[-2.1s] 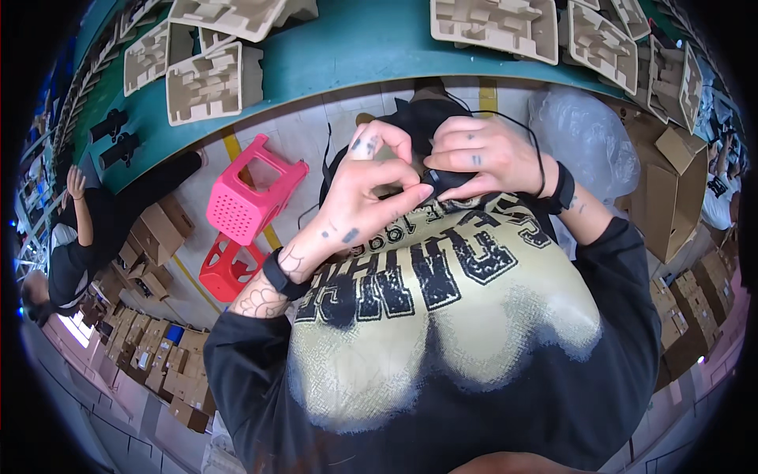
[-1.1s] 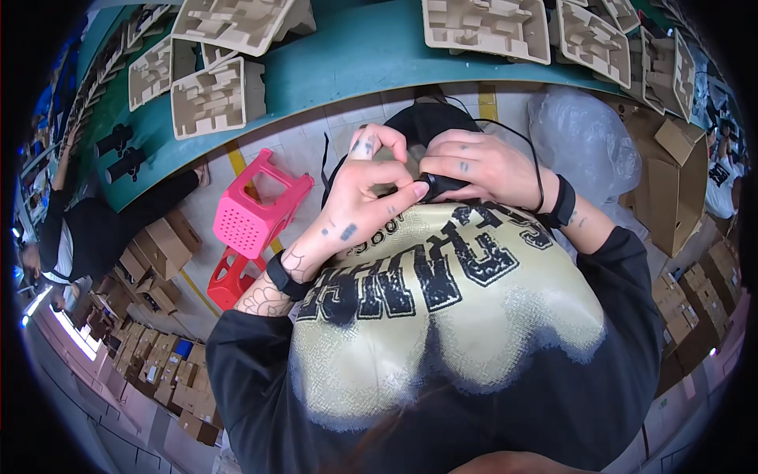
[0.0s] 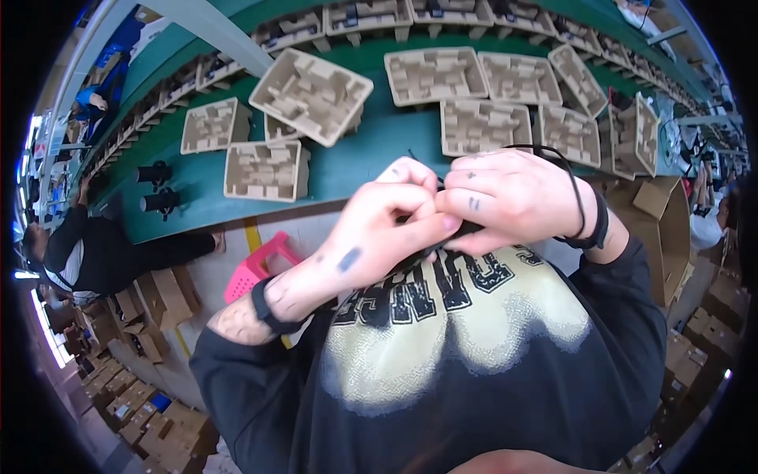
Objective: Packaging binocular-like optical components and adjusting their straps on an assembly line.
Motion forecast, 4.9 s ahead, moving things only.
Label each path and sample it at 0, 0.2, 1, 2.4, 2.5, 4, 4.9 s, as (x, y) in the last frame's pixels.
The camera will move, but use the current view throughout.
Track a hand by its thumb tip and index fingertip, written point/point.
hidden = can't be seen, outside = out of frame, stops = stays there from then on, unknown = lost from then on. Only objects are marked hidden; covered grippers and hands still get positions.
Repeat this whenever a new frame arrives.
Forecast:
left hand: (450, 228)/(422, 240) (412, 144)/(396, 173) (428, 216)/(417, 220) (444, 238)/(439, 229) (444, 238)/(440, 227) (464, 196)/(481, 212) (401, 272)/(410, 255)
right hand: (460, 242)/(456, 211) (418, 177)/(401, 140) (448, 221)/(437, 198) (457, 199)/(469, 189) (457, 198)/(469, 189) (472, 179)/(488, 168) (534, 152)/(542, 153)

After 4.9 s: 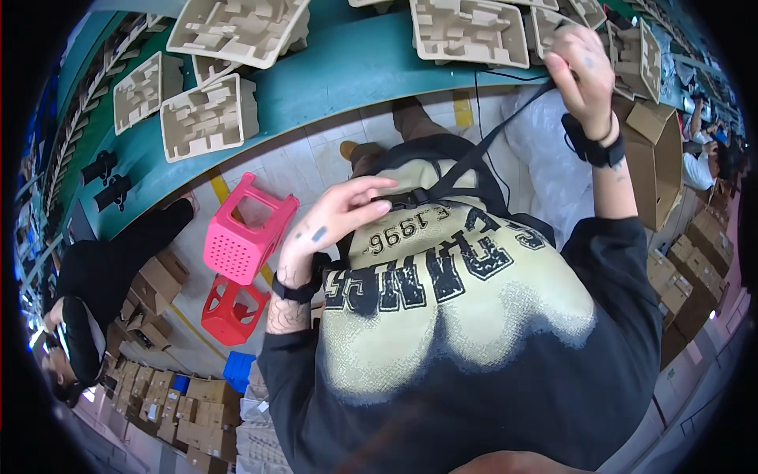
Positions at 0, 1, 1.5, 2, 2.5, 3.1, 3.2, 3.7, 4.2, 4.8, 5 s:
beige molded pulp tray: (204, 117) (204, 117) (204, 117) (204, 117) (204, 117) (204, 117) (204, 117) (218, 105) (249, 89) (153, 168) (119, 197)
black cylindrical device with ring mount: (112, 192) (112, 192) (112, 192) (112, 192) (112, 192) (112, 192) (112, 192) (112, 192) (108, 194) (115, 190) (115, 173)
left hand: (386, 208)/(393, 183) (358, 229)/(354, 223) (272, 214)/(268, 204) (316, 199)/(301, 181) (294, 232)/(289, 219) (187, 177)/(186, 163) (189, 182)/(190, 171) (162, 189)/(163, 182) (112, 192)/(98, 201) (103, 216)/(112, 202) (112, 197)/(121, 189)
right hand: (545, 53)/(555, 55) (532, 139)/(517, 132) (591, 110)/(572, 92) unknown

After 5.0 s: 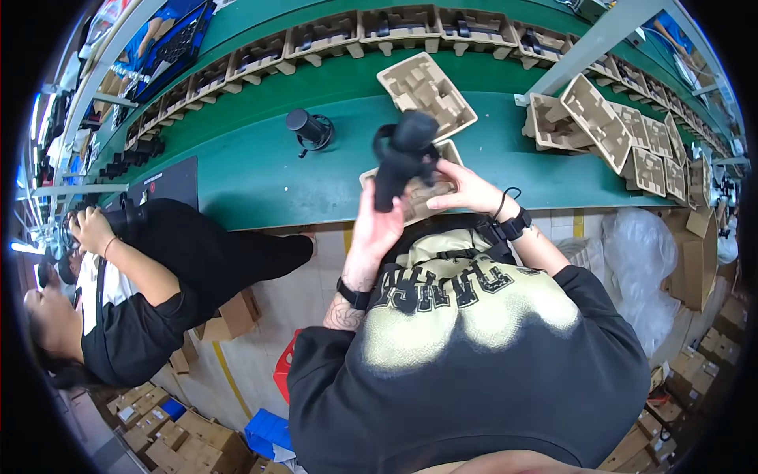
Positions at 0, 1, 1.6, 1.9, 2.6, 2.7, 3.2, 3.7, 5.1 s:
beige molded pulp tray: (417, 185) (413, 194) (421, 193) (416, 192) (417, 190) (404, 190) (327, 190) (323, 190) (330, 151)
beige molded pulp tray: (426, 95) (426, 95) (426, 95) (426, 95) (426, 95) (426, 95) (405, 104) (412, 100) (427, 123)
black cylindrical device with ring mount: (403, 156) (412, 190) (411, 197) (412, 198) (412, 195) (400, 198) (333, 193) (322, 196) (323, 157)
black cylindrical device with ring mount: (309, 128) (309, 128) (309, 128) (305, 130) (428, 83) (417, 89) (403, 102) (404, 93) (418, 129)
left hand: (364, 180)/(393, 179) (388, 207)/(367, 184) (395, 191)/(387, 174) (313, 127)/(289, 112) (376, 198)/(364, 182) (362, 205)/(353, 195) (307, 180)/(297, 167) (428, 173)/(424, 157) (387, 135)/(373, 138)
right hand: (431, 198)/(421, 163) (440, 149)/(454, 156) (424, 204)/(410, 181) (438, 162)/(430, 144) (438, 107)/(441, 81) (432, 106)/(431, 91) (403, 100)/(415, 101) (423, 100)/(432, 90) (405, 143)/(407, 112)

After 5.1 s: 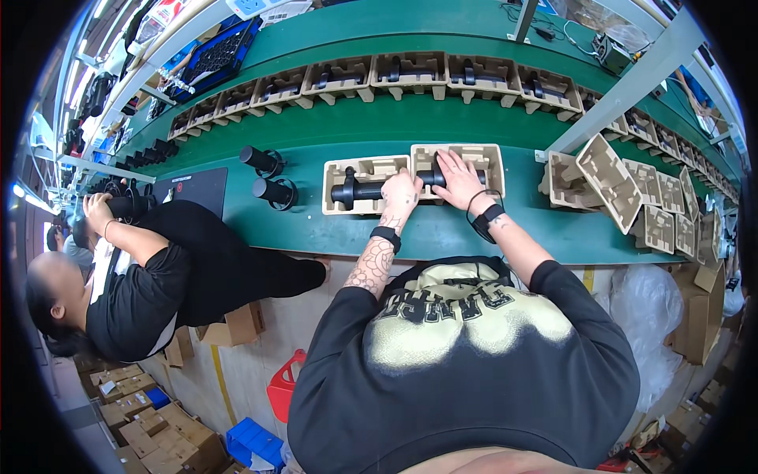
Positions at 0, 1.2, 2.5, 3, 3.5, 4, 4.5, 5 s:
beige molded pulp tray: (366, 186) (349, 157) stops
beige molded pulp tray: (457, 173) (436, 148) stops
beige molded pulp tray: (609, 182) (605, 189) (348, 226) (360, 249) (365, 233) (353, 226) stops
beige molded pulp tray: (572, 182) (572, 182) (504, 213) (555, 225) (545, 219) (474, 220) (452, 216) (440, 214)
black cylindrical device with ring mount: (359, 191) (342, 162) (350, 161) stops
black cylindrical device with ring mount: (448, 178) (429, 155) stops
black cylindrical device with ring mount: (275, 192) (275, 192) (275, 192) (275, 192) (275, 192) (275, 192) (274, 199) (309, 248)
left hand: (420, 179)/(406, 180) (396, 148)/(384, 149) (352, 251)/(355, 235) (390, 230)/(379, 236) (394, 255)/(400, 241) (386, 236)/(389, 229) (278, 190)/(262, 181) (314, 271)/(333, 260)
right hand: (435, 189)/(440, 160) (599, 227)/(597, 214) (484, 254)/(484, 233) (521, 241)/(531, 220) (547, 208)/(564, 183) (503, 218)/(500, 221) (462, 244)/(452, 239) (430, 253)/(421, 230)

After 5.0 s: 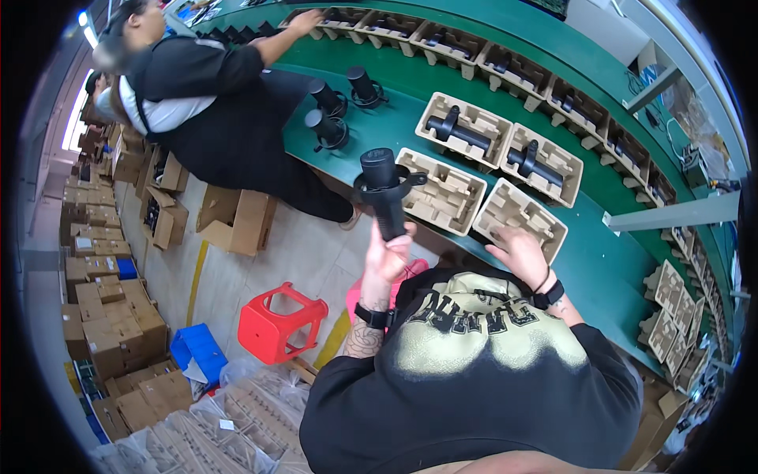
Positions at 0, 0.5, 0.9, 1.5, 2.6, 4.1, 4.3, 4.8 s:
beige molded pulp tray: (668, 288) (668, 288) (668, 288) (668, 288) (668, 288) (671, 286) (654, 279) (615, 252)
beige molded pulp tray: (660, 335) (660, 335) (660, 335) (660, 335) (660, 335) (652, 328) (640, 332) (606, 301)
black cylindrical device with ring mount: (385, 192) (429, 177) (424, 190) stops
black cylindrical device with ring mount: (327, 128) (327, 128) (327, 128) (325, 131) (496, 221) (513, 218) stops
left hand: (377, 216)/(403, 215) (421, 231)/(418, 218) (408, 200)/(390, 178) (335, 130)/(317, 111) (480, 269)/(489, 251) (641, 300)/(652, 291) (640, 291)/(649, 289) (605, 281)/(611, 262)
right hand: (493, 253)/(494, 228) (446, 209)/(441, 169) (444, 194)/(442, 168) (531, 223)/(524, 211) (512, 249)/(508, 214) (627, 329)/(632, 328) (612, 337)/(614, 335) (583, 325)/(582, 295)

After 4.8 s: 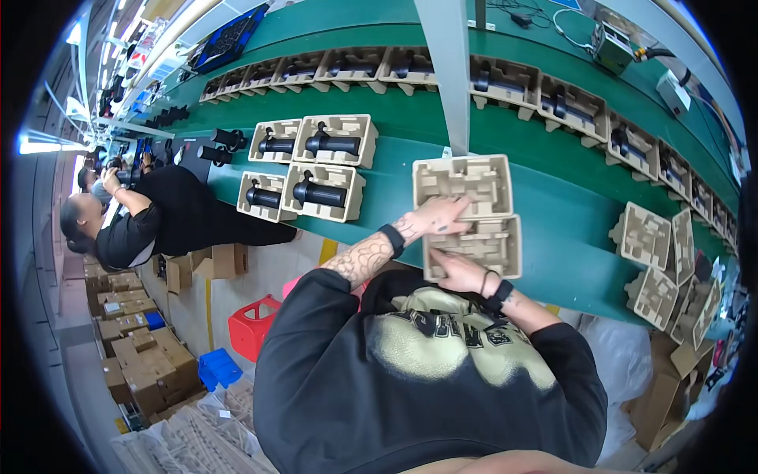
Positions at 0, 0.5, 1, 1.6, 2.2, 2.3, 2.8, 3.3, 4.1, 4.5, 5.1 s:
beige molded pulp tray: (462, 187) (412, 168) (400, 164) stops
beige molded pulp tray: (473, 248) (394, 223) stops
black cylindrical device with ring mount: (230, 139) (230, 139) (230, 139) (230, 139) (232, 135) (230, 135) (197, 144) (259, 189) (462, 160) (454, 166) (383, 139)
black cylindrical device with ring mount: (214, 154) (214, 154) (214, 154) (221, 153) (219, 154) (217, 157) (207, 163) (232, 236) (262, 268) (259, 266) (264, 274)
left hand: (463, 224)/(470, 200) (400, 203)/(406, 182) (261, 124)/(247, 112) (228, 145)/(212, 130) (238, 135)/(226, 127) (238, 136)/(226, 129) (211, 142)/(195, 139) (222, 232)/(209, 184) (218, 252)/(204, 234) (207, 254)/(200, 241) (218, 258)/(213, 252)
right hand: (442, 280)/(430, 246) (441, 231)/(435, 214) (494, 232)/(505, 221) (502, 320)/(510, 316) (501, 328)/(509, 322) (503, 323)/(510, 318) (519, 292)/(526, 282) (313, 208)/(330, 149) (476, 218)/(494, 173) (491, 176)/(474, 153) (393, 147)/(394, 125)

